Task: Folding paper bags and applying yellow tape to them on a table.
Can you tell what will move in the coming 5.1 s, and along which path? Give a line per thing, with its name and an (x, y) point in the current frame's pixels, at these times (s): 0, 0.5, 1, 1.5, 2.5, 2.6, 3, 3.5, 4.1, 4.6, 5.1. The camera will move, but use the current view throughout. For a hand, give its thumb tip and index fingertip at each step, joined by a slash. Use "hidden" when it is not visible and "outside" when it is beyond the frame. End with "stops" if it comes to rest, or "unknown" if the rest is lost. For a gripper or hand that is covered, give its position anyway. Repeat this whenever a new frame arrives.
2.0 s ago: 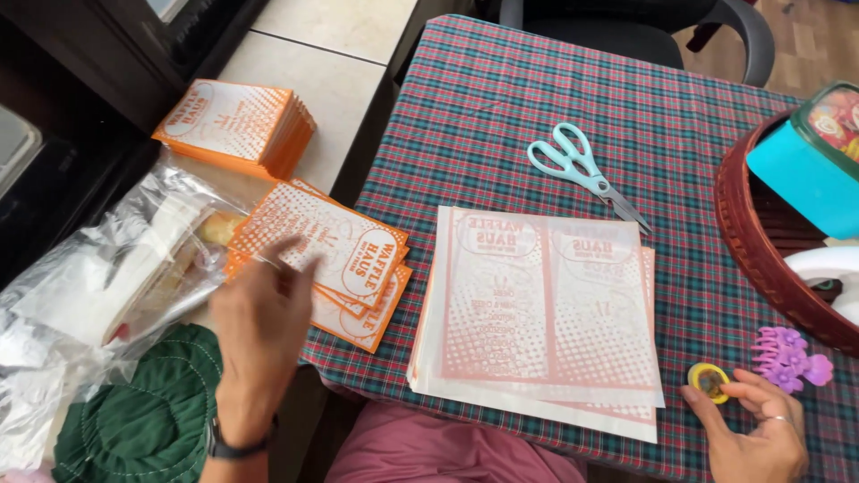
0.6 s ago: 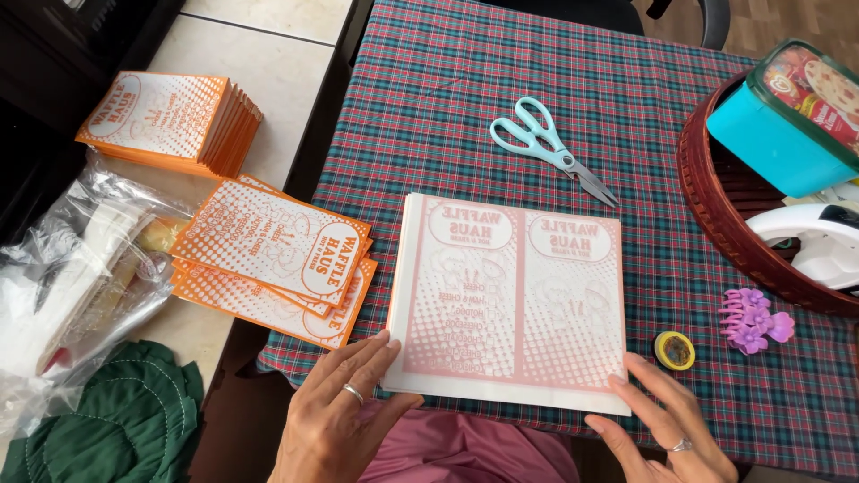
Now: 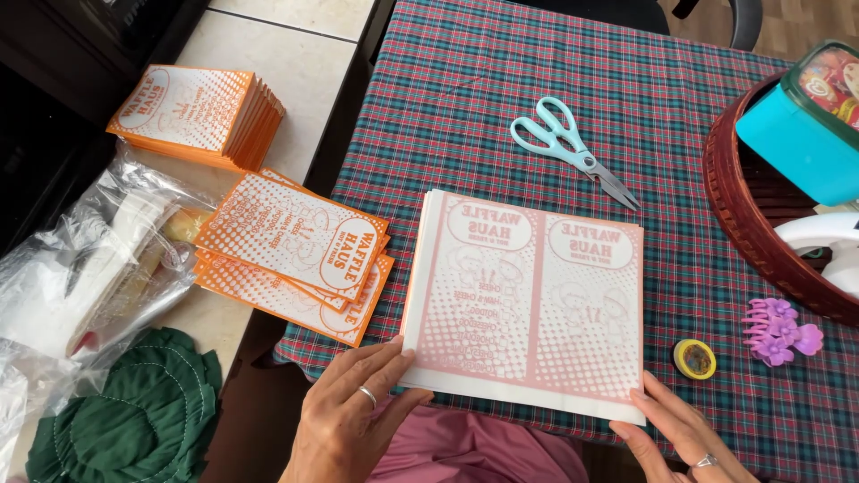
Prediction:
left hand: (430, 392)/(412, 359) (432, 394)/(404, 341) (430, 390)/(403, 346) (427, 319)/(390, 265) (530, 400)/(553, 373) (529, 392)/(550, 368) (533, 417)/(539, 377) (426, 399)/(402, 345) (423, 387)/(409, 355) (421, 388)/(410, 363) (420, 391)/(409, 366)
right hand: (626, 433)/(628, 379) (619, 326)/(635, 271) (515, 258)/(519, 212) (658, 310)/(660, 278) (533, 244)/(536, 202) (530, 243)/(536, 214) (544, 241)/(551, 187) (634, 434)/(647, 366) (620, 429)/(617, 392) (619, 423)/(620, 384) (616, 422)/(619, 385)

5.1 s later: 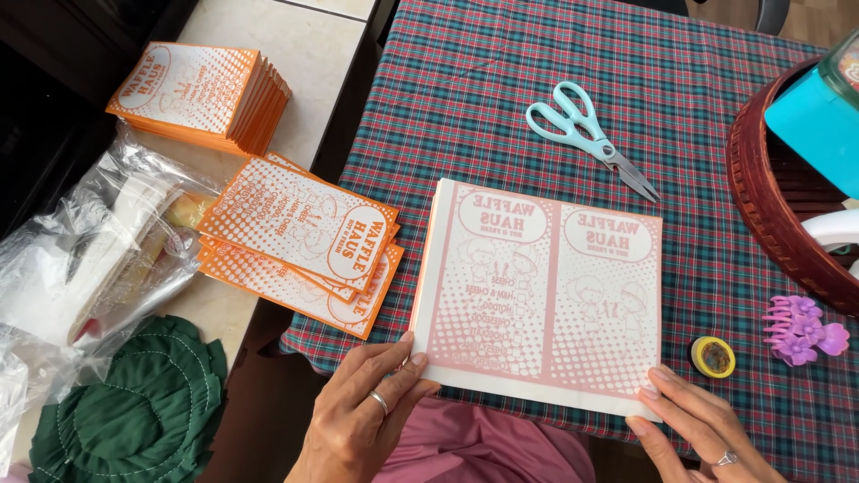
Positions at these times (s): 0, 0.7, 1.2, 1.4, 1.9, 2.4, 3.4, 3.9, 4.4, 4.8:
left hand: (433, 386)/(423, 361) (545, 405)/(523, 377) (535, 389)/(533, 389) (557, 391)/(529, 390) (550, 379)/(522, 393) (552, 380)/(527, 390) (449, 363)/(442, 354) (449, 358)/(444, 355) (437, 371)/(430, 367) (437, 375)/(424, 369)
right hand: (634, 421)/(639, 384) (642, 413)/(641, 393) (640, 402)/(642, 389) (645, 396)/(645, 386) (649, 401)/(645, 392) (565, 394)/(574, 386) (564, 380)/(568, 382) (548, 379)/(555, 382) (541, 386)/(550, 385) (545, 392)/(550, 389)

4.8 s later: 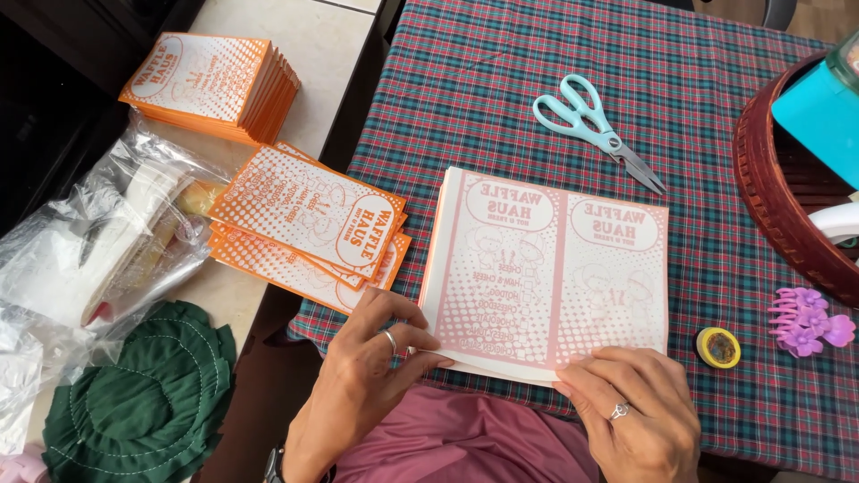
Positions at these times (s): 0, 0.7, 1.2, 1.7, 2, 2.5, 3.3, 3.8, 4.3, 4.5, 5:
small yellow tape roll: (718, 346) (718, 346) (718, 346) (718, 346) (718, 346) (718, 346) (718, 346) (718, 346) (724, 346) (715, 349) (699, 375)
left hand: (447, 356)/(434, 349) (448, 335)/(428, 345) (449, 334)/(430, 342) (441, 330)/(413, 336) (472, 366)/(471, 357) (489, 391)/(525, 357) (493, 381)/(564, 360) (492, 383)/(561, 362) (485, 387)/(562, 363) (490, 390)/(560, 362) (494, 392)/(561, 362)
right hand: (554, 374)/(559, 371) (563, 364)/(569, 365) (561, 367)/(566, 357) (561, 367)/(564, 359) (560, 364)/(565, 359) (591, 366)/(598, 370) (626, 374)/(630, 369) (627, 370)/(646, 357) (692, 363)/(727, 345) (730, 356)/(732, 353) (678, 380)/(703, 361)

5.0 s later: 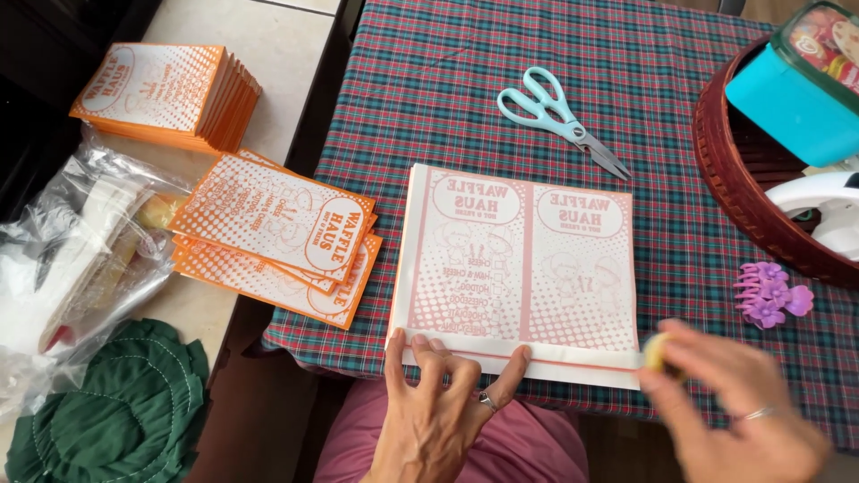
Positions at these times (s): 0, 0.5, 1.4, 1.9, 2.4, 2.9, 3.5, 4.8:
small yellow tape roll: (659, 354) (601, 368) (532, 369) (498, 354) (461, 342) (467, 341) (426, 326) (368, 283)
left hand: (466, 386)/(528, 352) (461, 388)/(525, 354) (449, 389)/(490, 351) (462, 377)/(477, 347) (480, 376)/(477, 346) (472, 375)/(466, 350) (420, 371)/(425, 339) (409, 347)/(415, 335)
right hand: (640, 360)/(660, 340) (578, 373)/(597, 359) (511, 380)/(525, 358) (473, 375)/(483, 327) (468, 364)/(492, 311) (511, 366)/(511, 356) (509, 365)/(508, 357) (507, 373)/(514, 357)

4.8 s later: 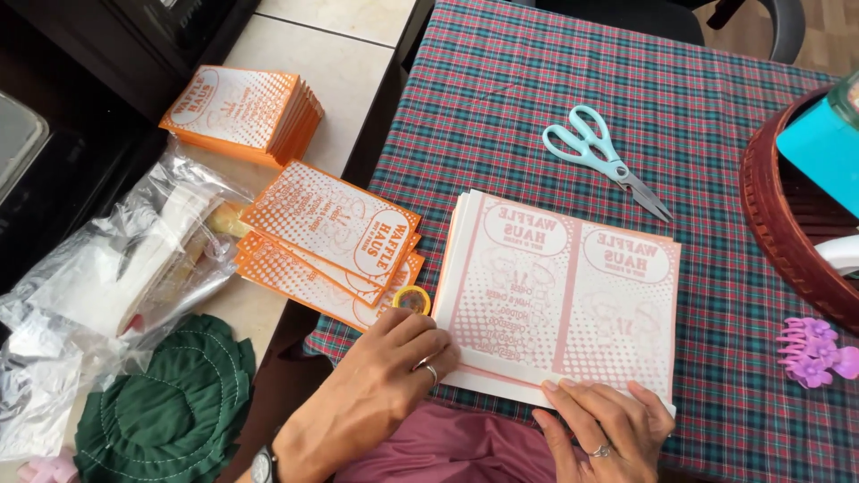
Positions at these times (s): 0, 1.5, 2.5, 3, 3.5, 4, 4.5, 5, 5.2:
white and pink printed Waffle Haus paper sheet: (568, 302) (527, 278) (537, 272) stops
left hand: (450, 369)/(455, 358) (520, 389)/(523, 364) (578, 389)/(570, 401) (594, 384)/(578, 388) (597, 377)/(571, 376) (595, 375)/(569, 375) (592, 377)/(593, 350) (597, 377)/(593, 341) (587, 392)/(579, 346)
right hand: (538, 404)/(546, 389) (609, 364)/(595, 349) (620, 396)/(623, 397) (619, 413)/(631, 393) (627, 395)/(628, 397) (625, 393)/(629, 398) (621, 390)/(630, 395) (651, 418)/(621, 412) (635, 419)/(615, 412)

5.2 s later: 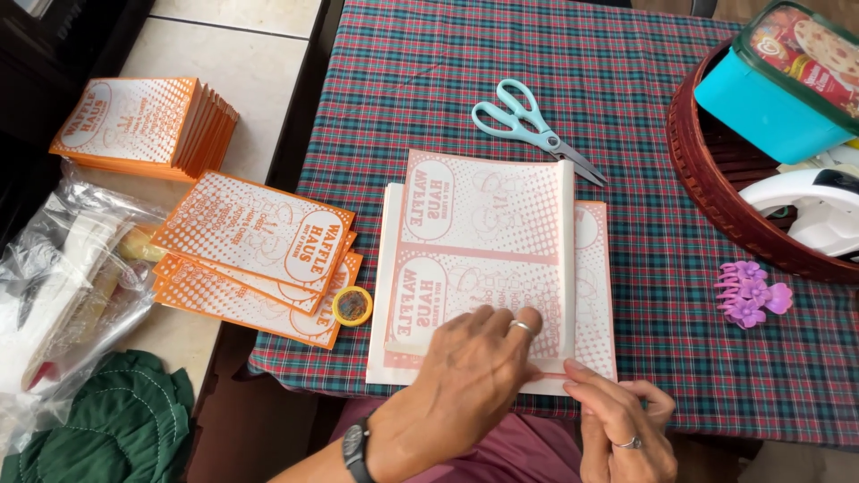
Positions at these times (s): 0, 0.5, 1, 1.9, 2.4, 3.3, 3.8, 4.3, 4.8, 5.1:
small yellow tape roll: (352, 306) (352, 306) (352, 306) (352, 306) (352, 306) (347, 302) (397, 324) (451, 347) (474, 347) (419, 324)
left hand: (542, 370)/(527, 326) (504, 354)/(478, 351) (458, 354)/(426, 350) (419, 347)/(409, 336) (425, 378)/(432, 369) (325, 312)/(344, 282) (351, 315)/(347, 284) (431, 403)/(445, 350) (463, 400)/(471, 354) (419, 385)/(418, 341)
right hand: (586, 392)/(566, 387) (538, 406)/(533, 370) (534, 401)/(530, 365) (518, 400)/(511, 372) (519, 388)/(507, 375) (514, 390)/(505, 368) (513, 382)/(504, 361) (526, 379)/(511, 364) (528, 383)/(517, 368) (548, 387)/(562, 361)

